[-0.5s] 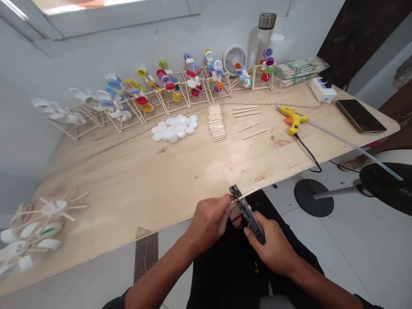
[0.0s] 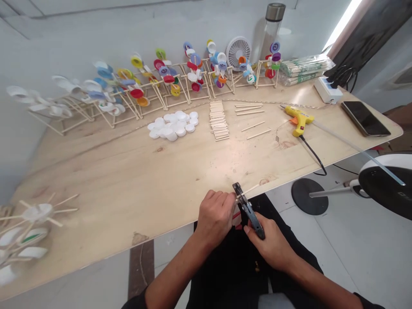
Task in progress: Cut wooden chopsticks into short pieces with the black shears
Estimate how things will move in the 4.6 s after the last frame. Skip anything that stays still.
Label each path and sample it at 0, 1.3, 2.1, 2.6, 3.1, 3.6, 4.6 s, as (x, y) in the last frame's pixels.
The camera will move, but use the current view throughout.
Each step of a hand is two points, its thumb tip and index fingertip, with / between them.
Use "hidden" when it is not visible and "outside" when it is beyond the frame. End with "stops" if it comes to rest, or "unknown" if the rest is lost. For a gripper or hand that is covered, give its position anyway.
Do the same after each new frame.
left hand: (233, 200)/(234, 207) (235, 199)/(235, 200) (238, 204)/(239, 202) (239, 205)/(239, 204) (241, 206)/(241, 213) (240, 205)/(239, 209) (240, 204)/(239, 210)
right hand: (248, 228)/(248, 232) (246, 226)/(249, 229) (251, 228)/(246, 220) (257, 234)/(247, 215) (257, 230)/(247, 220) (255, 228)/(248, 221) (253, 225)/(250, 227)

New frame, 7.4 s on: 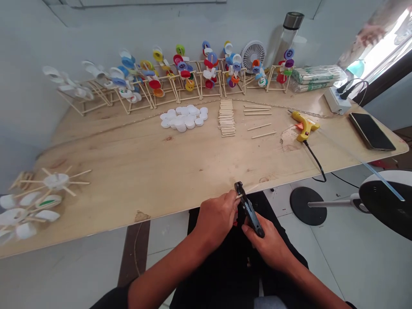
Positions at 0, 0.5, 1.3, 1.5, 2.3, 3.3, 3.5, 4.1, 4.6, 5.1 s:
black shears: (248, 209) (251, 210) (251, 217) (250, 218) (251, 219) (249, 214) (249, 214) (249, 216) (248, 216) (247, 211)
wooden chopstick: (240, 196) (243, 195) (242, 202) (243, 203) (243, 205) (237, 201) (239, 201) (236, 202) (231, 199) (236, 197)
left hand: (236, 201)/(236, 208) (232, 200)/(236, 196) (236, 208)/(237, 209) (238, 209)/(239, 211) (238, 212)/(241, 221) (234, 206)/(235, 212) (232, 207)/(233, 204) (235, 205)/(232, 220) (237, 204)/(236, 222) (232, 202)/(231, 209)
right hand: (245, 226)/(248, 233) (246, 234)/(248, 238) (249, 242)/(248, 239) (250, 238)/(247, 232) (250, 237)/(247, 231) (245, 229)/(248, 236) (245, 228)/(249, 236) (244, 233)/(247, 237) (244, 232)/(245, 237) (243, 227)/(246, 233)

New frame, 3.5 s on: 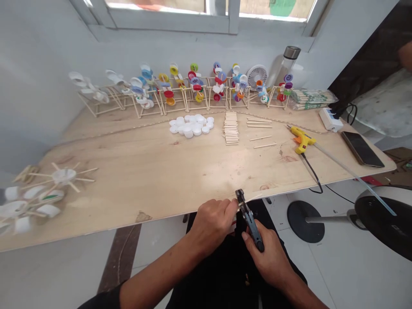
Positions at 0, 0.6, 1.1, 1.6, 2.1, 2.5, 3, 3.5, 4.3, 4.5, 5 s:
black shears: (249, 219) (249, 221) (249, 221) (248, 217) (244, 212) (243, 214) (243, 209) (246, 215) stops
wooden chopstick: (241, 204) (239, 205) (234, 201) (238, 201) (236, 198) (237, 195) (237, 194) (237, 196) stops
left hand: (235, 209)/(236, 207) (238, 207)/(234, 222) (240, 206)/(239, 223) (235, 205)/(233, 213) (231, 198)/(229, 206) (230, 198)/(228, 206) (233, 197)/(230, 205) (230, 198)/(233, 197) (232, 204)/(231, 211) stops
right hand: (245, 233)/(249, 242) (245, 238)/(247, 242) (245, 237)/(246, 242) (244, 232)/(246, 238) (241, 227)/(241, 230) (240, 226)/(240, 228) (240, 225)/(240, 227) (243, 239)/(242, 240) (243, 236)/(242, 237) (243, 234)/(242, 236) (243, 231)/(242, 234)

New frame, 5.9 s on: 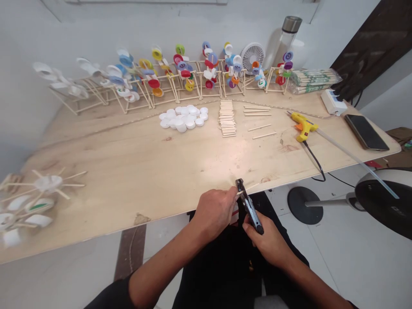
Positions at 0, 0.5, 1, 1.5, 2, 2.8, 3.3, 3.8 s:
black shears: (249, 206) (249, 206) (249, 205) (248, 203) (247, 203) (247, 206) (259, 209) (264, 210)
wooden chopstick: (239, 193) (239, 192) (235, 193) (237, 191) (240, 188) (237, 188) (241, 174) hidden
left hand: (235, 199)/(234, 202) (235, 199)/(234, 201) (224, 186)/(228, 186) (230, 194)/(233, 193) (233, 191)/(233, 195) (233, 191)/(235, 191) (239, 175)/(242, 176) (258, 167)/(259, 168)
right hand: (245, 225)/(245, 228) (245, 224)/(246, 229) (244, 223)/(247, 228) (244, 220)/(246, 226) (244, 219)/(245, 223) (240, 214)/(240, 219) (250, 217)/(249, 219) (256, 219)/(254, 221)

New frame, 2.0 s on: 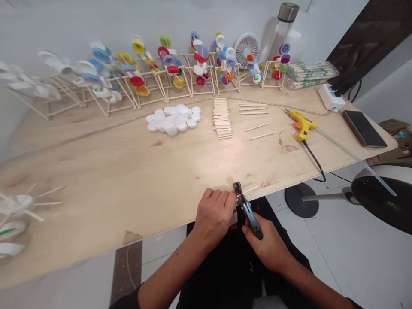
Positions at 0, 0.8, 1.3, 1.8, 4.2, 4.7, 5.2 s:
black shears: (247, 210) (247, 213) (260, 215) (265, 216) hidden (265, 218) (266, 222)
wooden chopstick: (239, 196) (236, 196) (241, 182) hidden hidden (216, 163) (206, 163)
short chopstick piece: hidden (255, 173) (255, 173) (261, 171) (227, 143) stops
thin wooden stick: (257, 127) (257, 127) (257, 127) (257, 127) (244, 155) (239, 158) (239, 158)
thin wooden stick: (262, 136) (262, 136) (262, 136) (262, 136) (246, 157) (242, 163) (242, 163)
left hand: (233, 200)/(232, 204) (232, 200)/(235, 199) (238, 184)/(241, 184) (258, 172)/(258, 173) (233, 158)/(235, 159) (212, 169)/(215, 159) (208, 166)/(208, 158)
right hand: (245, 228)/(247, 233) (240, 222)/(241, 227) (251, 225)/(250, 227) (257, 226)/(255, 227) unknown

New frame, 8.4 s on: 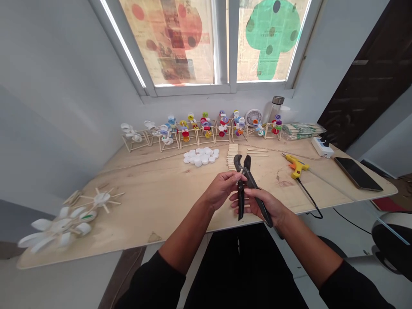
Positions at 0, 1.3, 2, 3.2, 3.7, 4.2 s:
black shears: (248, 183) (223, 181) (226, 184) (250, 196) (248, 187) (248, 185)
wooden chopstick: (242, 173) hidden hidden (248, 190) stops
left hand: (242, 175)/(246, 182) (213, 176)/(216, 179) (216, 178)/(219, 183) (249, 192)/(254, 204) (249, 188)/(257, 197) (247, 185)/(253, 194)
right hand: (245, 191)/(235, 192) (273, 169)/(249, 166) (257, 177)/(242, 176) unknown

